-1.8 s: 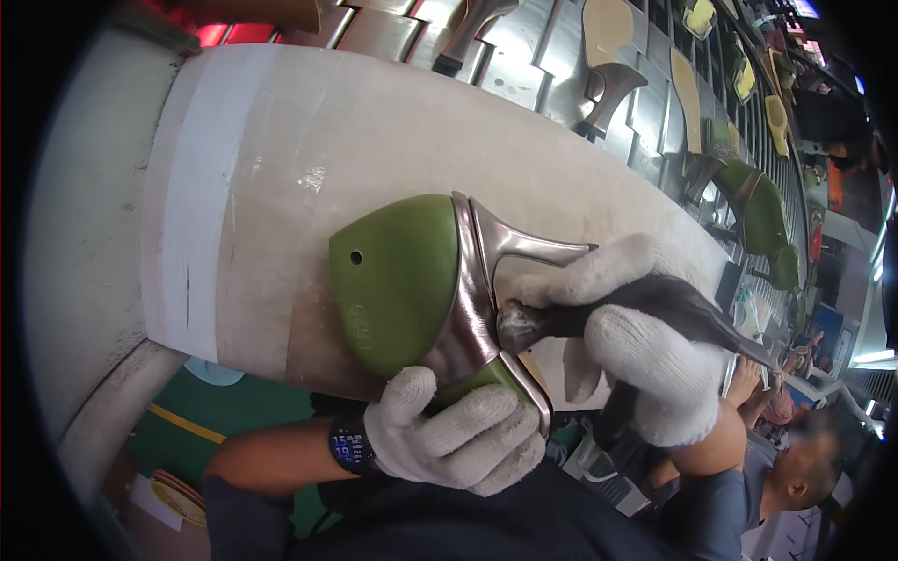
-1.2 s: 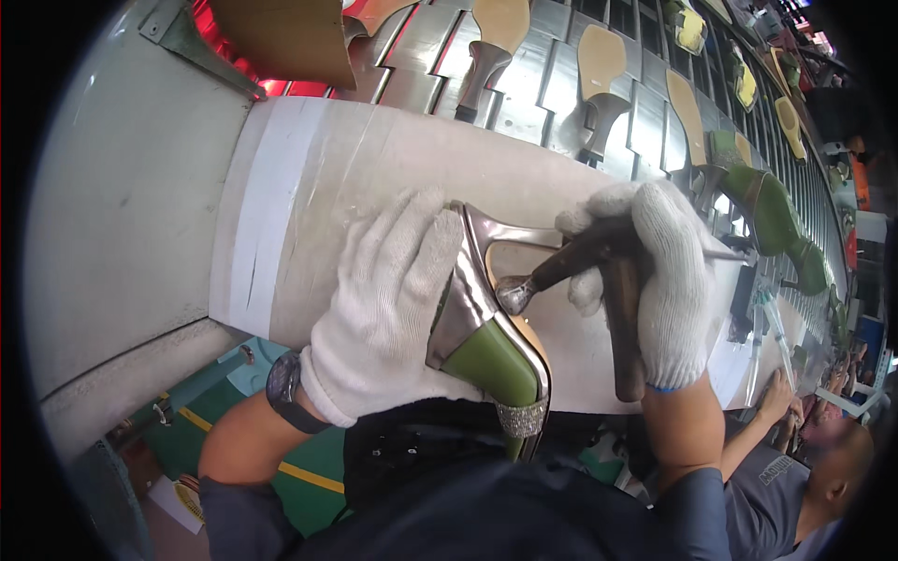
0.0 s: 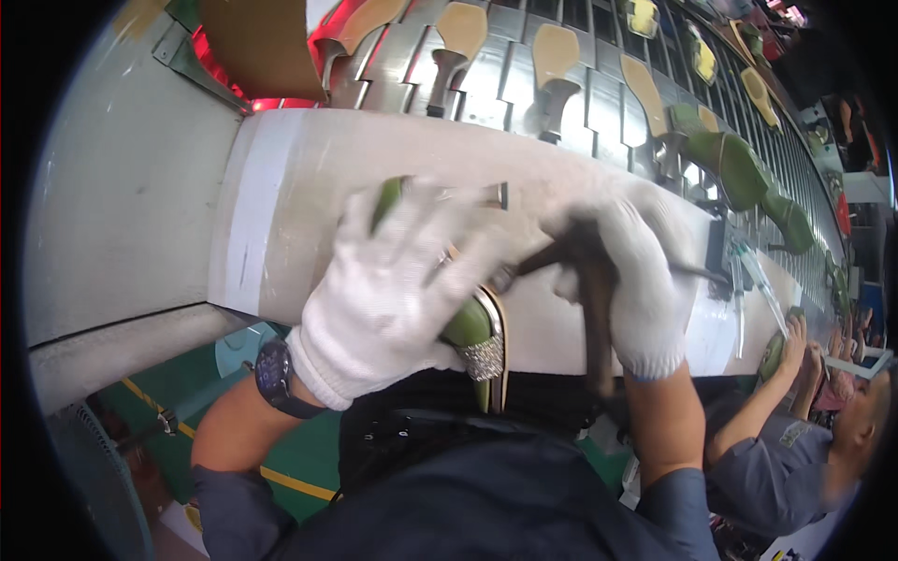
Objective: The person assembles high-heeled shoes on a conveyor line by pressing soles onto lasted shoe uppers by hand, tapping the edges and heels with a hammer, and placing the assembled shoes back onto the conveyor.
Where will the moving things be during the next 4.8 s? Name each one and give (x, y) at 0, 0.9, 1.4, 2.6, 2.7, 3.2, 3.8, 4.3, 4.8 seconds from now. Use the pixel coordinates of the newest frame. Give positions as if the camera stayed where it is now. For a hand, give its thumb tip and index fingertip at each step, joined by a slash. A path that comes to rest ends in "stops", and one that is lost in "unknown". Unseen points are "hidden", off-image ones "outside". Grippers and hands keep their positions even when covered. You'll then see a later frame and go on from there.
dark cobbler's hammer: (586, 255) (597, 360) (631, 251) stops
metallic high-heeled shoe on green last: (460, 302) (457, 276) (431, 282) (645, 105) stops
tan sole with high heel: (709, 119) (709, 119) (709, 119) (688, 125) (699, 128) (715, 42) (710, 17) (483, 288) (477, 197)
shoe upper on green last: (703, 56) (703, 56) (703, 56) (703, 56) (703, 56) (703, 56) (559, 113) (343, 253) (323, 218)
left hand: (445, 336)/(469, 196) (461, 315)/(503, 238) (321, 230)/(483, 215) (577, 252)/(584, 214) (587, 257)/(596, 219) (572, 269)/(592, 221) (572, 244)/(585, 202) (392, 276)/(344, 204) (263, 230)/(301, 181)
right hand: (603, 204)/(575, 216) (589, 344)/(557, 320) (494, 389)/(563, 343) (707, 164)/(707, 167) (722, 176)/(724, 179) (719, 70)/(727, 64) (711, 41)/(732, 38) (469, 271)/(438, 266) (551, 158)/(531, 140)

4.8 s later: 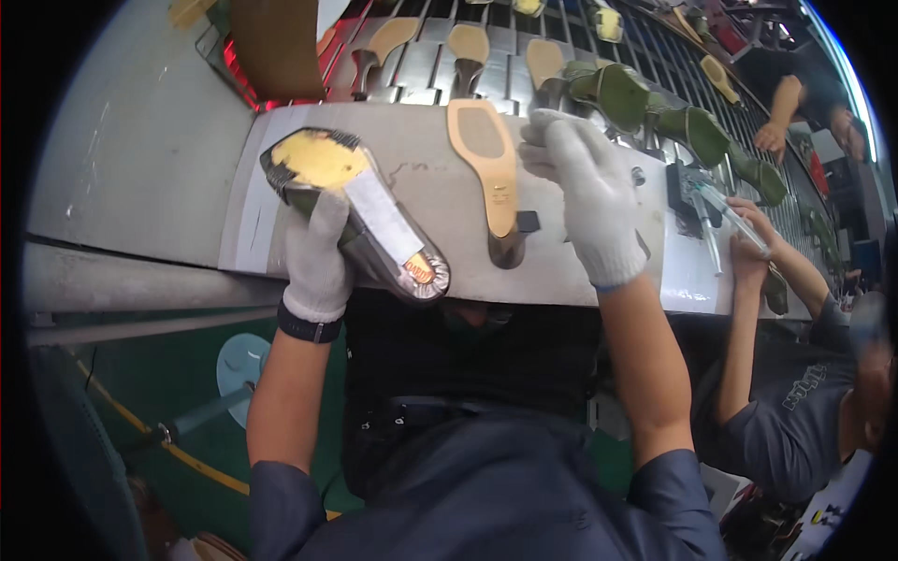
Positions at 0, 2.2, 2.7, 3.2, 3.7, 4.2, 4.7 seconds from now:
tan sole with high heel: (491, 171) (491, 171) (490, 171) (489, 153) (487, 167) (539, 320) (484, 332)
shoe upper on green last: (358, 208) (397, 212) (397, 212) (397, 212) (353, 196) (416, 190) (468, 223)
right hand: (545, 127)/(528, 122) (591, 248)/(607, 192) (494, 237)/(523, 185) (473, 176)/(479, 191) (504, 234)/(514, 216) (538, 341)/(525, 325) (482, 332)/(448, 344)

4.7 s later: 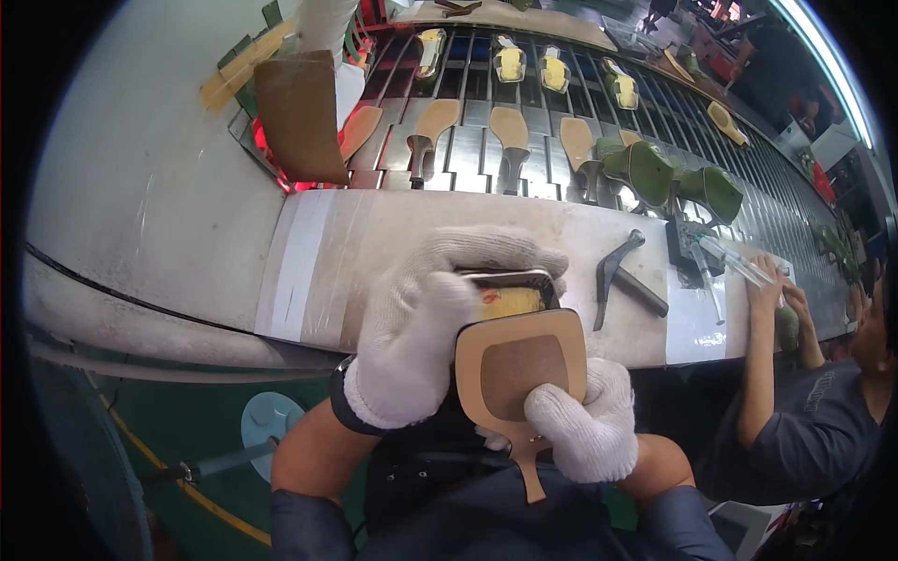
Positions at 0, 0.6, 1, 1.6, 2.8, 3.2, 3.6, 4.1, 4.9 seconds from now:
tan sole with high heel: (522, 386) (507, 366) (504, 380) (530, 304) (413, 397) (364, 373) (360, 358) (475, 277) (383, 312)
shoe upper on green last: (508, 297) (494, 308) (513, 315) (488, 312) (456, 349) (413, 339) (407, 332) (445, 318) (393, 293)
left hand: (487, 281)/(516, 238) (527, 409)/(509, 264) (469, 283)/(509, 281) (474, 180)/(545, 185) (399, 344)/(383, 327) (338, 309)/(307, 285) (337, 291)/(315, 248) (372, 252)/(401, 240) (320, 238)/(417, 259)
right hand: (522, 385)/(491, 397) (509, 393)/(484, 403) (505, 395)/(484, 410) (555, 298)/(522, 302) (429, 426)/(435, 405) (399, 407)/(426, 405) (403, 396)/(437, 392) (599, 265)/(581, 246) (427, 354)/(393, 299)

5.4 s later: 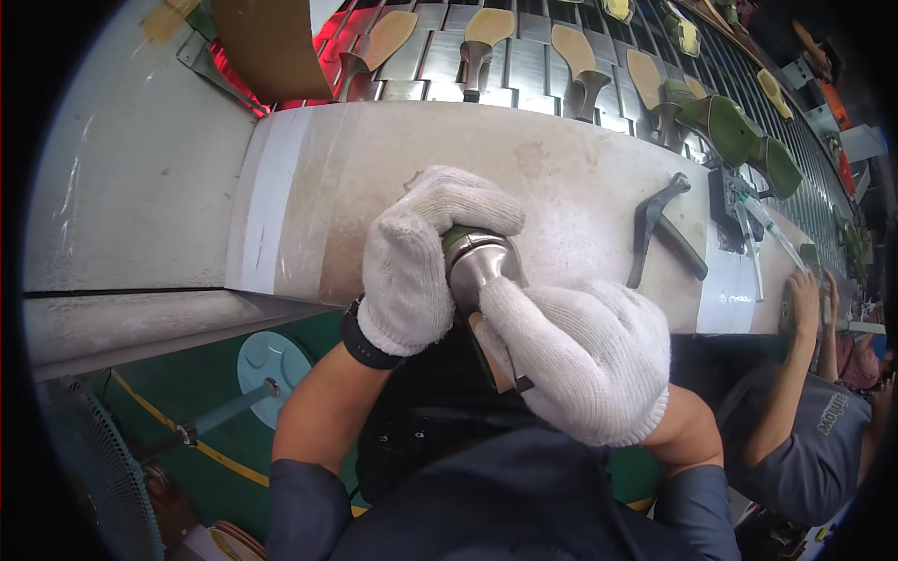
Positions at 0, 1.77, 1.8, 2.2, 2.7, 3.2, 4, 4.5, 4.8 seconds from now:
tan sole with high heel: (485, 302) (498, 277) (499, 280) (492, 272) (508, 260) (523, 259) (526, 262) (531, 267) (527, 255)
shoe upper on green last: (460, 250) (462, 284) (463, 287) (457, 286) (473, 282) (487, 284) (492, 283) (500, 283) (495, 277)
left hand: (396, 227)/(506, 218) (438, 90)/(507, 133) (443, 92)/(509, 138) (473, 105)/(511, 147) (480, 107)/(526, 144) (487, 101)/(529, 136) (487, 115)/(520, 134) (502, 115)/(528, 131) (511, 138)/(527, 135)
right hand: (520, 335)/(494, 276) (491, 209)/(489, 166) (491, 208)/(492, 167) (489, 209)/(489, 166) (508, 238)/(530, 226) (498, 247)/(520, 208) (508, 228)/(521, 188) (496, 201)/(492, 185) (500, 272)/(508, 191)

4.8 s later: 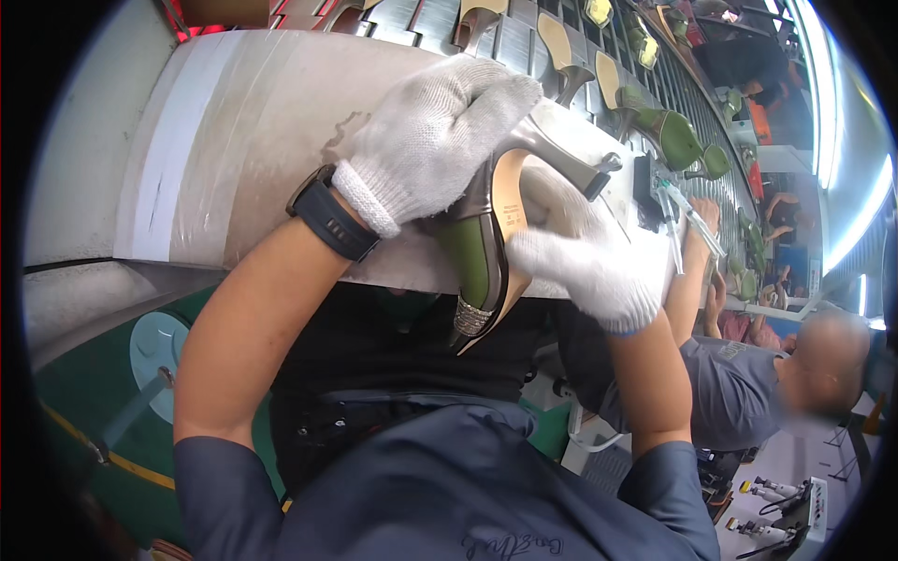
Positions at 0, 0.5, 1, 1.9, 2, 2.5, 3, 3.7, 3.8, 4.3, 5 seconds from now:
dark cobbler's hammer: (609, 165) (609, 165) (609, 165) (609, 165) (609, 165) (609, 165) (598, 241) (639, 217) (641, 224) (640, 151) (588, 289)
tan sole with high heel: (511, 217) (506, 239) (473, 251) (457, 269) (452, 269) (478, 250) (515, 218) (522, 218) (523, 220) (529, 227) (522, 231)
shoe upper on green last: (471, 238) (467, 249) (462, 196) (456, 212) (451, 211) (467, 195) (495, 198) (507, 211) (510, 211) stops
left hand: (516, 94)/(520, 97) (532, 114)/(528, 104) (429, 276)/(403, 180) (446, 290)/(448, 232) (445, 288)/(449, 232) (451, 308)/(452, 217) (485, 237)/(543, 128) (481, 242)/(541, 138) (490, 244)/(546, 141) (486, 257)/(536, 142) (502, 246)/(539, 133)
right hand: (496, 231)/(489, 149) (471, 204)/(476, 151) (503, 244)/(519, 147) (493, 239)/(492, 168) (489, 240)/(489, 174) (514, 194)/(538, 137) (582, 209)/(587, 178) (580, 212)/(567, 165) (589, 235)/(587, 189) (599, 147)/(580, 134) (528, 294)/(546, 249)

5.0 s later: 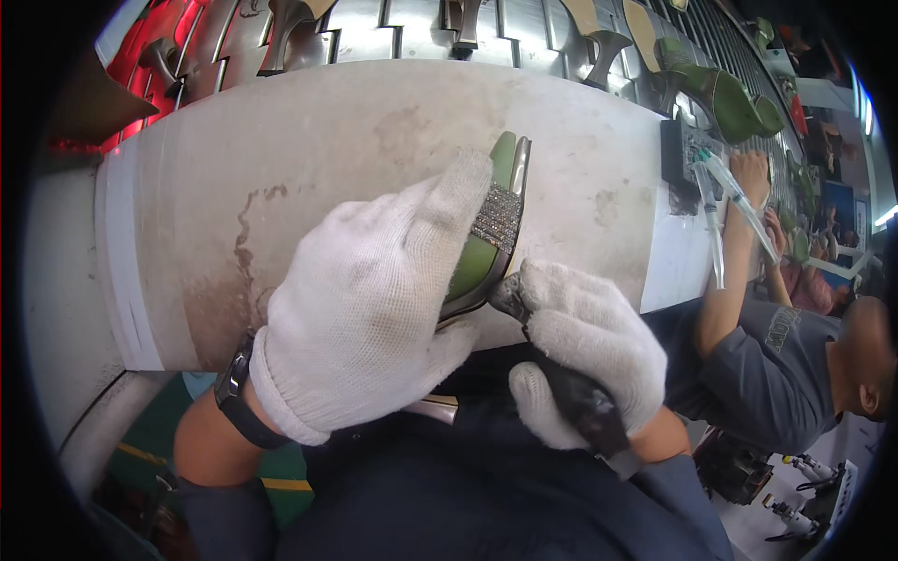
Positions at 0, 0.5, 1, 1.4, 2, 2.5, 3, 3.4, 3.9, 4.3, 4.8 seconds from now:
dark cobbler's hammer: (568, 386) (494, 424) (455, 459) (520, 465) (654, 292) (613, 195) outside hidden (552, 407) (601, 404) (546, 454)
tan sole with high heel: (484, 302) (443, 316) (433, 328) (438, 326) (484, 261) (373, 223) (559, 364) (528, 434) (401, 290) (393, 289) (399, 283)
shoe upper on green last: (470, 266) (437, 270) (435, 272) (431, 271) (458, 237) (183, 203) (519, 379) (295, 353) (329, 276) (333, 276) (328, 269)
left hand: (471, 310)/(487, 156) (400, 299)/(411, 211) (387, 272)/(407, 203) (379, 256)/(404, 202) (488, 270)/(458, 173) (461, 272)/(336, 4) (599, 348)/(693, 238) (535, 359)/(677, 339) (425, 327)/(378, 313) (425, 336)/(382, 309) (397, 336)/(402, 321)
right hand: (508, 367)/(517, 324) (454, 400)/(458, 360) (406, 429)/(390, 395) (450, 387)/(456, 364) (591, 257)/(579, 215) (569, 140)/(546, 130) outside/(688, 536) outside/(766, 457) (506, 378)/(496, 344) (523, 404)/(517, 347) (487, 453)/(475, 431)

